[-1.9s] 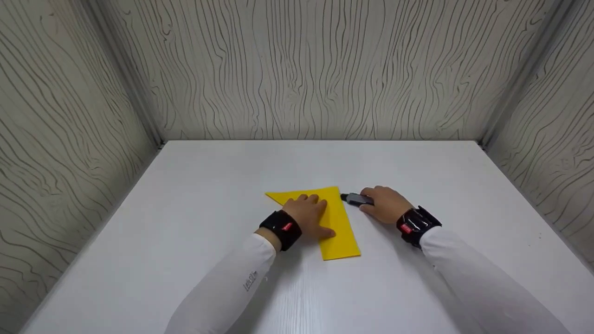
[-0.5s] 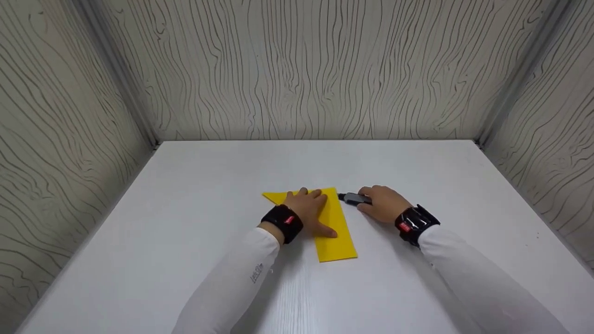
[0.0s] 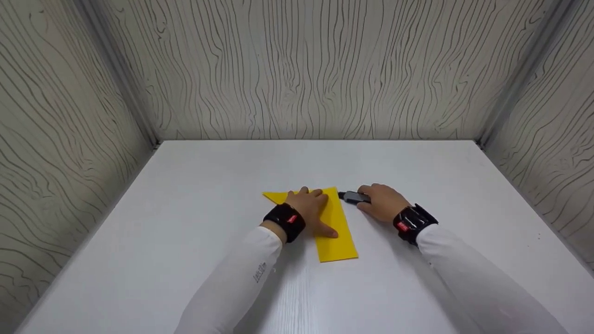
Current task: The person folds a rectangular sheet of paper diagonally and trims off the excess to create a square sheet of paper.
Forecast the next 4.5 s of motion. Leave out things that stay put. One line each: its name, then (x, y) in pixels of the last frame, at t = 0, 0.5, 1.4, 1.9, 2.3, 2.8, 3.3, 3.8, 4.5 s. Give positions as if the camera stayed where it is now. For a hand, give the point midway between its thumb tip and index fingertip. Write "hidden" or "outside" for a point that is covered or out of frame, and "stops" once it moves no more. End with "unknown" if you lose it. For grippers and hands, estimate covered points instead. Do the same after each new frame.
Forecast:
black and gray utility knife: (362, 199) (363, 197) (360, 194) (367, 193) (402, 191) (449, 197) (465, 208) (470, 215) (470, 215)
left hand: (340, 222) (340, 222) (339, 223) (340, 222) (340, 223) (340, 223) (339, 222) (325, 214) (308, 221)
right hand: (365, 208) (365, 207) (361, 204) (372, 202) (408, 201) (457, 212) (469, 219) (406, 200) (327, 240)

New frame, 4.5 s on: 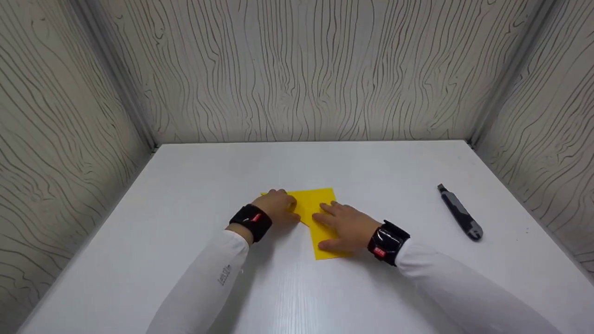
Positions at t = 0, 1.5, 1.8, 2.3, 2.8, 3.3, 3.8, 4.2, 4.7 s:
large yellow paper sheet: (306, 206) (306, 206) (306, 206) (306, 206) (306, 206) (306, 206) (313, 207) (314, 211) (320, 210)
narrow yellow paper strip: (325, 221) (323, 220) (334, 208) (377, 199) (380, 213) (384, 211) stops
right hand: (323, 238) (338, 241) (367, 226) (402, 219) (393, 230) stops

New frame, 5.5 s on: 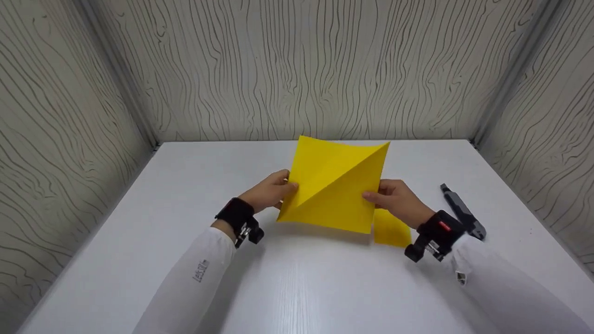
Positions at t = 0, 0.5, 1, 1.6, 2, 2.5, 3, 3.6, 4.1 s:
large yellow paper sheet: (333, 186) (328, 209) (324, 216) stops
left hand: (306, 193) (298, 217) (293, 223) (318, 221) (326, 224) (327, 226) (330, 226) (311, 248) (294, 258)
right hand: (367, 197) (366, 219) (363, 229) (365, 227) (349, 218) (335, 225) (335, 223) (347, 210) (352, 205)

